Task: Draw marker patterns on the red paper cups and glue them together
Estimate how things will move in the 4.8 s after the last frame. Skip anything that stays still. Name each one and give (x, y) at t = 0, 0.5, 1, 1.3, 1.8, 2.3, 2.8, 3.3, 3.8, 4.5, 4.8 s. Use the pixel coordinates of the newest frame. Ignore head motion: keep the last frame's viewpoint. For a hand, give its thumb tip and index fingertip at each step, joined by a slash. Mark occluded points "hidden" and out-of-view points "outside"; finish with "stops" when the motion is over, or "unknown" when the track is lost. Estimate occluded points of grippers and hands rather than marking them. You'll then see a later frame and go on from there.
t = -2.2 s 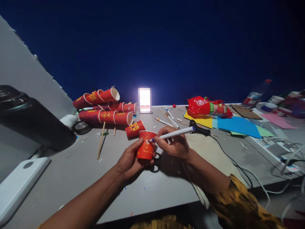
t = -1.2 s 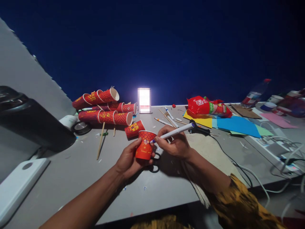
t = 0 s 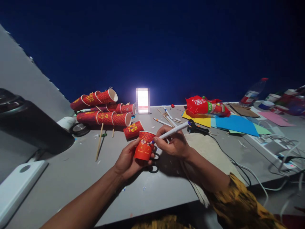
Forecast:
white marker with purple tip: (171, 132) (174, 131) (173, 133) (172, 133) (175, 130) (174, 130) (172, 132) (177, 129) (172, 132) stops

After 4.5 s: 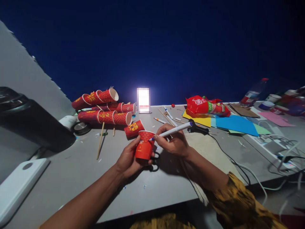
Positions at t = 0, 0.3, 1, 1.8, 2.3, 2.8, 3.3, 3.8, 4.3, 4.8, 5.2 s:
white marker with purple tip: (172, 131) (171, 132) (174, 130) (171, 132) (179, 128) (173, 132) (171, 131) (176, 129) (172, 132) (176, 129) (179, 127)
right hand: (154, 137)/(158, 139) (155, 138)/(158, 139) (157, 135)/(160, 138) (156, 138)/(158, 140) (160, 132)/(163, 135) (155, 136)/(157, 139) (156, 137)/(159, 139) (158, 133)/(161, 135) (155, 137)/(157, 139) (159, 133)/(161, 136) (161, 128)/(163, 130)

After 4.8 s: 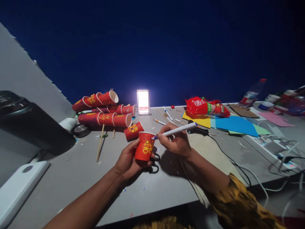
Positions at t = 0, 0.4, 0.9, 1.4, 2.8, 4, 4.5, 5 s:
red paper cup: (145, 147) (143, 144) (142, 143) (141, 144) (143, 140) stops
white marker with purple tip: (175, 130) (178, 129) (175, 126) (169, 117) (174, 131) stops
left hand: (141, 139)/(151, 141) (138, 137)/(149, 139) (137, 137)/(148, 139) (137, 137)/(147, 138) (138, 135)/(148, 137) stops
right hand: (158, 135)/(161, 138) (160, 129)/(162, 132) (160, 127)/(163, 128) (159, 116)/(161, 120) (156, 133)/(158, 134) (156, 133)/(158, 135) (156, 130)/(158, 131) (157, 130)/(159, 132)

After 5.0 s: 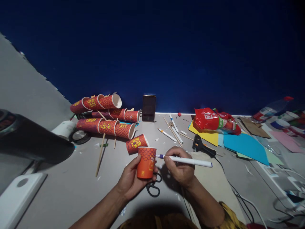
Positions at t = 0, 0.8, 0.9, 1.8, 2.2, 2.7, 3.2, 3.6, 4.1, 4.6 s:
white marker with purple tip: (185, 160) (182, 162) (182, 163) (181, 161) (183, 160) (179, 162) (186, 159) (180, 162) (178, 164) (187, 158)
right hand: (165, 157)/(167, 159) (162, 160)/(164, 163) (162, 160)/(164, 163) (163, 159)/(165, 163) (164, 157)/(166, 161) (160, 160)/(163, 164) (166, 156)/(168, 160) (161, 160)/(164, 164) (160, 161)/(162, 166) (168, 155)/(169, 158)

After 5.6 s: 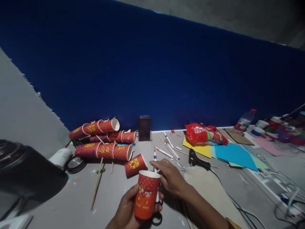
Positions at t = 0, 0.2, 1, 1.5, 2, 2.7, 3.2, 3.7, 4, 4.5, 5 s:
red paper cup: (147, 194) (148, 191) (174, 146) (176, 147) (175, 148) (175, 148) (160, 167) (153, 174) (148, 177) (155, 195) outside
white marker with purple tip: (155, 163) (160, 158) (190, 139) (190, 139) (190, 139) (190, 139) (190, 139) (177, 163) (184, 153) (184, 151) (176, 157)
left hand: (141, 184)/(156, 185) (141, 184)/(151, 180) (154, 135)/(147, 129) (148, 128)/(136, 123) (144, 128)/(132, 122) (142, 124)/(129, 115) (149, 175)/(143, 160) unknown
right hand: (159, 176)/(149, 166) (163, 168)/(158, 163) (187, 150)/(185, 153) (186, 148)/(184, 150) (184, 149)/(182, 151) (184, 149)/(181, 152) (173, 162)/(172, 164) (179, 165)/(174, 151) (179, 159)/(176, 151) (179, 150)/(179, 153) (171, 157)/(173, 158)

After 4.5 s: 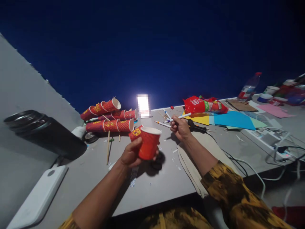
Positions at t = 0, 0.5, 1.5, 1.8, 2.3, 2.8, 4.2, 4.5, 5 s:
red paper cup: (149, 143) (117, 172) (139, 139) (141, 141) stops
white marker with purple tip: (178, 118) (172, 124) (169, 122) (169, 125) (168, 131) (165, 134) (167, 133) (164, 134) (166, 132)
left hand: (144, 140)/(157, 141) (111, 169)/(120, 161) (134, 134)/(145, 133) (136, 135)/(148, 136) stops
right hand: (171, 115)/(173, 119) (165, 122)/(169, 124) (160, 120)/(161, 124) (155, 127)/(157, 128) (151, 133)/(153, 136) (146, 137)/(150, 138) (148, 136)/(151, 137) (147, 138)/(149, 139) (149, 135)/(151, 138)

